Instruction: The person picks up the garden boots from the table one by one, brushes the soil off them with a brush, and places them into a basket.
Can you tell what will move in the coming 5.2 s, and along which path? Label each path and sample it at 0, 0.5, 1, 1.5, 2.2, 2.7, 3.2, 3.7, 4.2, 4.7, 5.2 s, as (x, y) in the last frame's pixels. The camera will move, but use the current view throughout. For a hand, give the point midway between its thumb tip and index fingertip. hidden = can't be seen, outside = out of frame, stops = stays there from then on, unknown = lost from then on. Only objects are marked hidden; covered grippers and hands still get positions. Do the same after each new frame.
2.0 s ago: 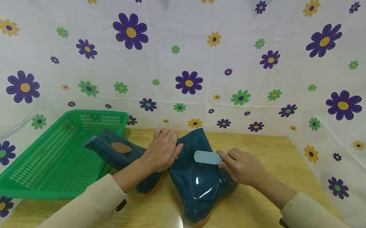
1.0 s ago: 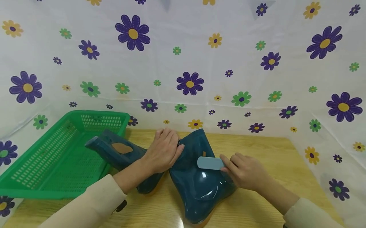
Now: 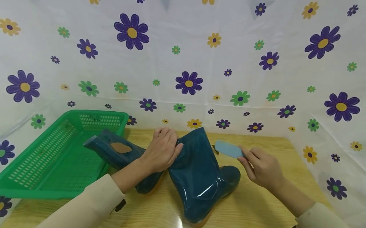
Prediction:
dark teal rubber boot: (200, 177) (201, 170) (200, 154) (211, 163) (213, 201) (213, 201) (216, 203) (217, 202) (202, 198) (199, 199) (200, 200)
light blue brush: (231, 150) (240, 141) (241, 139) (243, 139) (243, 140) (243, 143) (238, 153) (244, 158) (244, 166) (240, 173) (239, 174)
short brown soil roll: (215, 149) (228, 145) stops
small brown soil lump: hidden hidden hidden hidden (234, 169) (234, 169) (234, 169) (234, 169) (234, 169) (229, 169) (225, 169)
left hand: (174, 141) (180, 133) (184, 131) (193, 159) (194, 159) (196, 170) (198, 183) (197, 182) (190, 174) stops
right hand: (230, 151) (238, 144) (239, 143) (239, 142) (240, 144) (240, 147) (235, 155) (242, 159) (242, 164) (240, 170) (239, 168)

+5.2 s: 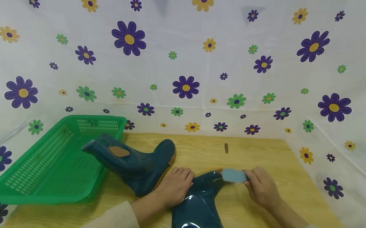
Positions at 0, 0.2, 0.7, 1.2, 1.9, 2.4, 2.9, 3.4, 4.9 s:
light blue brush: (237, 176) (238, 170) (251, 172) (249, 172) (249, 170) (249, 170) (247, 171) (242, 171) (234, 172)
right hand: (237, 170) (237, 169) (247, 170) (246, 169) (245, 167) (244, 167) (242, 168) (238, 168) (233, 167)

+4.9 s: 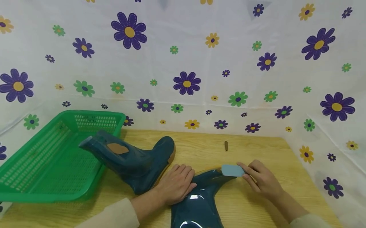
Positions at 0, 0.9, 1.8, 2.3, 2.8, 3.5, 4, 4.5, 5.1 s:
dark teal rubber boot: (197, 199) (198, 200) (197, 201) (198, 200) (198, 201) (199, 201) (199, 194) (199, 192) (199, 191)
light blue brush: (235, 171) (225, 170) (225, 171) (255, 163) (251, 164) (239, 170) (225, 176) (218, 186) (214, 200)
small brown soil lump: hidden hidden hidden (237, 167) (197, 146) (191, 142) stops
left hand: (189, 175) (189, 175) (189, 175) (189, 175) (188, 175) (189, 174) (189, 158) (192, 176) (194, 187)
right hand: (233, 166) (223, 165) (223, 165) (251, 162) (247, 163) (236, 167) (223, 172) (216, 180) (213, 192)

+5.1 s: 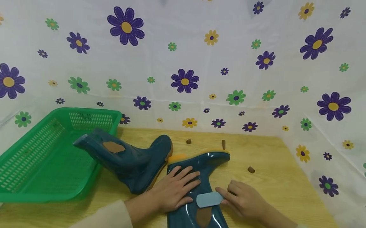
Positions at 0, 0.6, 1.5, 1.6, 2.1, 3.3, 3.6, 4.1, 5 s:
light blue brush: (212, 199) (212, 202) (210, 213) (210, 214) (207, 211) (210, 200) (208, 215) (210, 204) (210, 208)
large brown soil piece: (204, 216) (202, 216) (202, 224) (202, 225) (201, 222) (201, 218) (201, 225) (201, 219) (207, 218)
right hand: (211, 191) (211, 194) (209, 202) (209, 202) (206, 202) (209, 198) (207, 208) (210, 199) (208, 202)

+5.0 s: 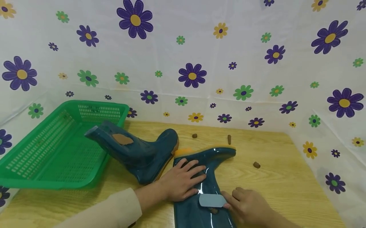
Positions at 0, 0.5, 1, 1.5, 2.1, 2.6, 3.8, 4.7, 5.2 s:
dark teal rubber boot: (202, 187) (202, 187) (202, 188) (202, 188) (202, 187) (202, 187) (201, 185) (202, 185) (203, 174)
light blue brush: (215, 201) (222, 197) (214, 210) (231, 182) (237, 170) (257, 162) (255, 151) (267, 152) (266, 150)
large brown soil piece: (213, 210) (216, 207) (220, 200) (224, 194) (226, 189) (240, 170) (246, 164) stops
right hand: (213, 196) (217, 193) (212, 200) (228, 179) (234, 172) (253, 164) (250, 155) (260, 157) (261, 158)

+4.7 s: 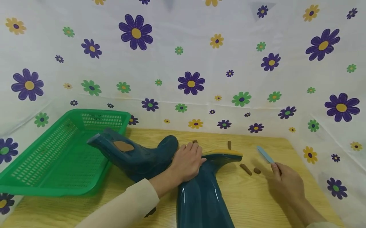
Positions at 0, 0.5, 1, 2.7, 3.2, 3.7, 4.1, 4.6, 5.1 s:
dark teal rubber boot: (202, 190) (203, 179) (185, 162) hidden hidden (70, 162) (70, 162) (51, 147) (43, 152)
left hand: (194, 154) (186, 142) (161, 118) unknown

